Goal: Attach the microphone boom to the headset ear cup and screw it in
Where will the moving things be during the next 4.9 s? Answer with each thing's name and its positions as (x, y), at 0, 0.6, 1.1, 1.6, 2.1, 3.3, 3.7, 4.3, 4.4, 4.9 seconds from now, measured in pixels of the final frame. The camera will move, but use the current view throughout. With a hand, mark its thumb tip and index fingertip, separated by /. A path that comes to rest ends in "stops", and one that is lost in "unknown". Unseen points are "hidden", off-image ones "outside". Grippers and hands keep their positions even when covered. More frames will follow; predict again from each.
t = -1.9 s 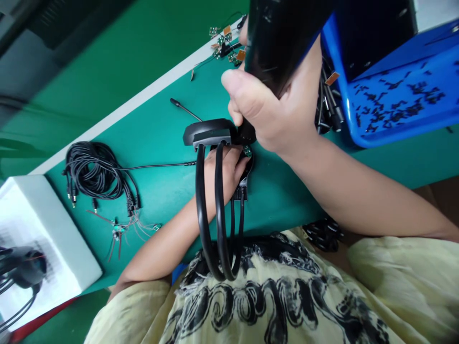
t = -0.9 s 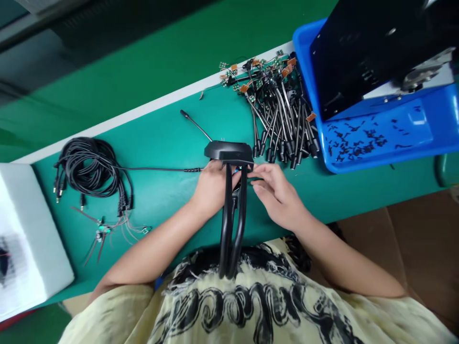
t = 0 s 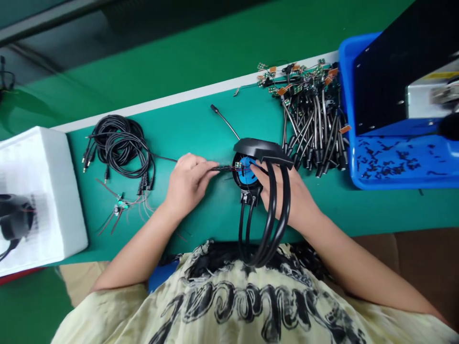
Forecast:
black headset with blue ear cup interior: (260, 191) (257, 192) (262, 175) (242, 166) (246, 170) (235, 121) (200, 77) (142, 5) stops
black headset with blue ear cup interior: (14, 222) (14, 222) (14, 222) (14, 222) (14, 222) (14, 222) (14, 222) outside outside (238, 177)
coiled black cable: (129, 155) (155, 151) (165, 154) (189, 151) (189, 151) (138, 114) hidden hidden hidden (120, 15)
left hand: (218, 173)/(219, 165) (242, 179)/(245, 173) (251, 160)/(268, 137) (260, 169)/(269, 125) (255, 170)/(259, 135) (149, 98)/(151, 101) unknown
right hand: (265, 187)/(252, 168) (256, 183)/(249, 177) (263, 167)/(264, 177) (261, 137)/(265, 145) unknown

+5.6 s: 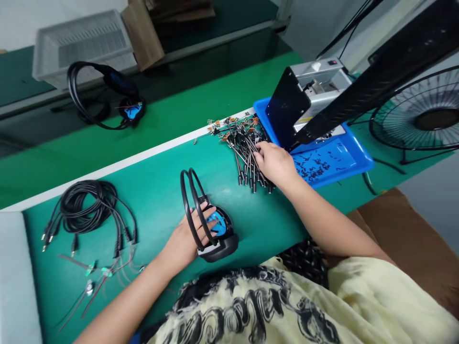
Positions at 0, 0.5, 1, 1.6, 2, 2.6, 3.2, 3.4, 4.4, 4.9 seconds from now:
black headset with blue ear cup interior: (208, 222) (191, 212) (168, 199) (197, 213) (205, 217) (204, 221) (211, 223) (212, 221) (202, 232) (200, 233)
flexible microphone boom with circuit board: (255, 151) (249, 153) (266, 155) (239, 160) (207, 187) (205, 185) (211, 187) (208, 185) (206, 180) (205, 180)
right hand: (257, 153)/(257, 147) (274, 163)/(255, 154) (312, 169)/(312, 160) (259, 151)/(249, 155) (227, 197)/(222, 193) (229, 227)/(221, 221) (231, 221)/(226, 225) (228, 221)/(229, 217) (243, 245)/(234, 232) (241, 245)/(233, 232)

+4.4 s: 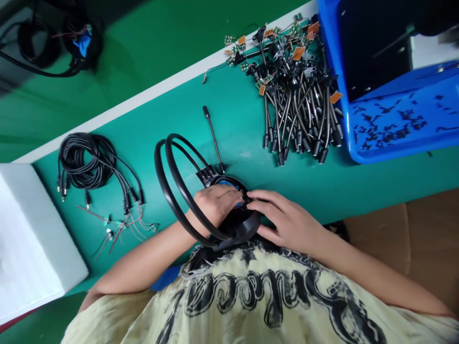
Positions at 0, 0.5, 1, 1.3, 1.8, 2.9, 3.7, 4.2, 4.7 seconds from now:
black electric screwdriver: hidden hidden hidden hidden hidden outside (358, 123) hidden hidden
black headset with blue ear cup interior: (209, 199) (208, 199) (199, 196) (195, 196) (198, 193) (210, 189) (213, 191) (217, 190) (215, 187)
left hand: (242, 202)/(245, 197) (240, 201)/(243, 197) (236, 197)/(240, 194) (233, 197)/(238, 193) (239, 197)/(238, 194) stops

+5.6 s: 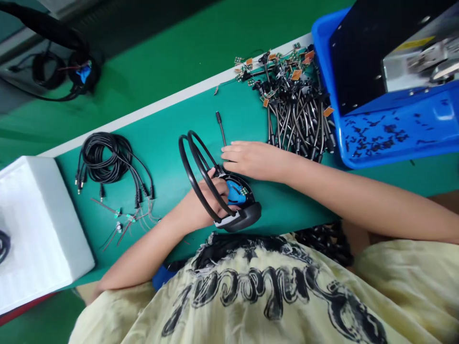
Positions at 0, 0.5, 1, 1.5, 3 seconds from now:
black headset with blue ear cup interior: (219, 189) (222, 196) (219, 195) (216, 199) (205, 200)
flexible microphone boom with circuit board: (223, 137) (262, 209) (268, 209) (265, 219) hidden
left hand: (235, 208)/(224, 204) (234, 216)/(239, 197) (232, 214)/(245, 199) (227, 223)/(246, 212) (235, 216)/(256, 205)
right hand: (231, 168)/(230, 168) (290, 207)/(276, 208) (281, 221)/(260, 206) (266, 227)/(251, 212) (264, 231)/(256, 214)

